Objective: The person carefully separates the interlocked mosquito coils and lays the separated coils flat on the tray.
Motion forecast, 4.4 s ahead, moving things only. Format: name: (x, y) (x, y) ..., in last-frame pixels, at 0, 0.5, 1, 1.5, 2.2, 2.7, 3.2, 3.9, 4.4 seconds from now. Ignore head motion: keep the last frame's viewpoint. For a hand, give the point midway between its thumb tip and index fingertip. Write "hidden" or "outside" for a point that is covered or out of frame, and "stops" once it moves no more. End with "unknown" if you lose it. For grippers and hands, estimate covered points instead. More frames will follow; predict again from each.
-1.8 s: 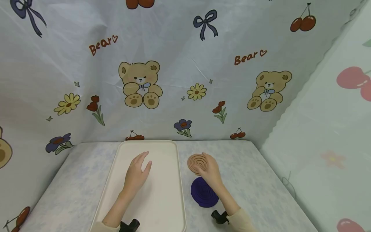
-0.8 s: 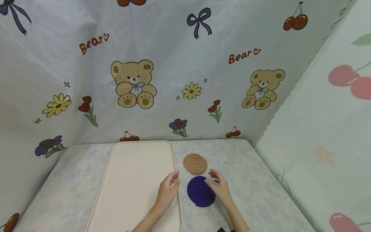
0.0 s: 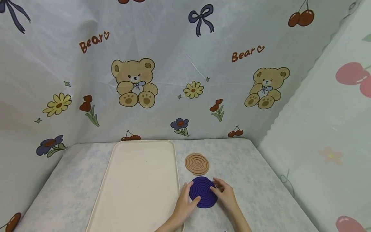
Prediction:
purple mosquito coil: (203, 192) (203, 192) (203, 191) (201, 185) (182, 170) (166, 161) (157, 159) (149, 156) (148, 157)
purple mosquito coil: (203, 192) (203, 192) (203, 191) (201, 185) (182, 170) (166, 161) (157, 159) (149, 156) (148, 157)
left hand: (199, 191) (198, 189) (197, 188) (191, 182) (171, 169) (153, 160) (144, 157) (135, 154) (133, 154)
right hand: (214, 183) (212, 184) (216, 183) (214, 178) (195, 164) (180, 156) (171, 151) (168, 149) (168, 149)

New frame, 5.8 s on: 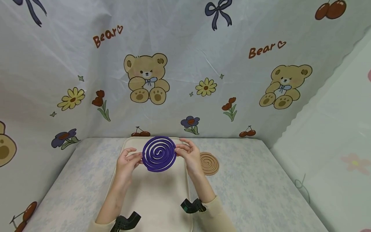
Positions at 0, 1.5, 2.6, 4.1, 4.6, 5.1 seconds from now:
purple mosquito coil: (158, 154) (148, 152) (141, 158) (139, 160) stops
purple mosquito coil: (160, 153) (166, 149) (169, 152) (167, 159) stops
left hand: (141, 153) (133, 153) (128, 161) (125, 159) (127, 158) (142, 155)
right hand: (179, 145) (184, 144) (185, 149) (183, 155) (186, 154) (200, 153)

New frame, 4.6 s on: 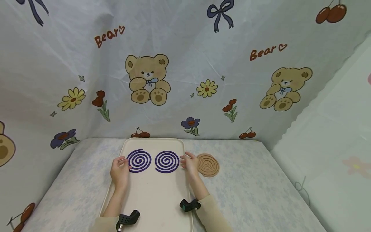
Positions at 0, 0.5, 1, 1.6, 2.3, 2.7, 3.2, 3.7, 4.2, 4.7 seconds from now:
tan mosquito coil: (208, 165) (208, 165) (208, 165) (208, 165) (208, 165) (210, 166) (206, 167) (197, 166) (182, 174) (169, 179)
tan mosquito coil: (208, 165) (208, 165) (208, 165) (208, 165) (208, 165) (210, 166) (206, 167) (197, 166) (182, 174) (169, 179)
left hand: (127, 159) (142, 156) (177, 155) (197, 160) (201, 160) (204, 162) (196, 162) (184, 161) (167, 170) (153, 174)
right hand: (186, 155) (200, 154) (214, 157) (223, 162) (222, 163) (223, 163) (222, 164) (212, 163) (198, 167) (187, 171)

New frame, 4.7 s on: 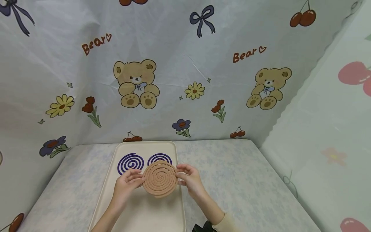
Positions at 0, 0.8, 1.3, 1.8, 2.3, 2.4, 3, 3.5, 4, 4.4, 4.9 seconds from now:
left hand: (144, 175) (139, 176) stops

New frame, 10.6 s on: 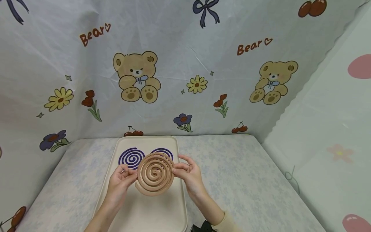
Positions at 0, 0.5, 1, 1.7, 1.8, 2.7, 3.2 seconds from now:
tan mosquito coil: (154, 175) (155, 173) (146, 170) (138, 177) (137, 178) (128, 192) (127, 192)
tan mosquito coil: (155, 174) (157, 175) (161, 170) (164, 172) (163, 172) (163, 179) (162, 184)
left hand: (135, 175) (134, 173) (129, 167) (125, 169) (125, 170) (119, 179) (113, 174)
right hand: (177, 163) (179, 162) (182, 161) (182, 162) (182, 163) (179, 168) (178, 171)

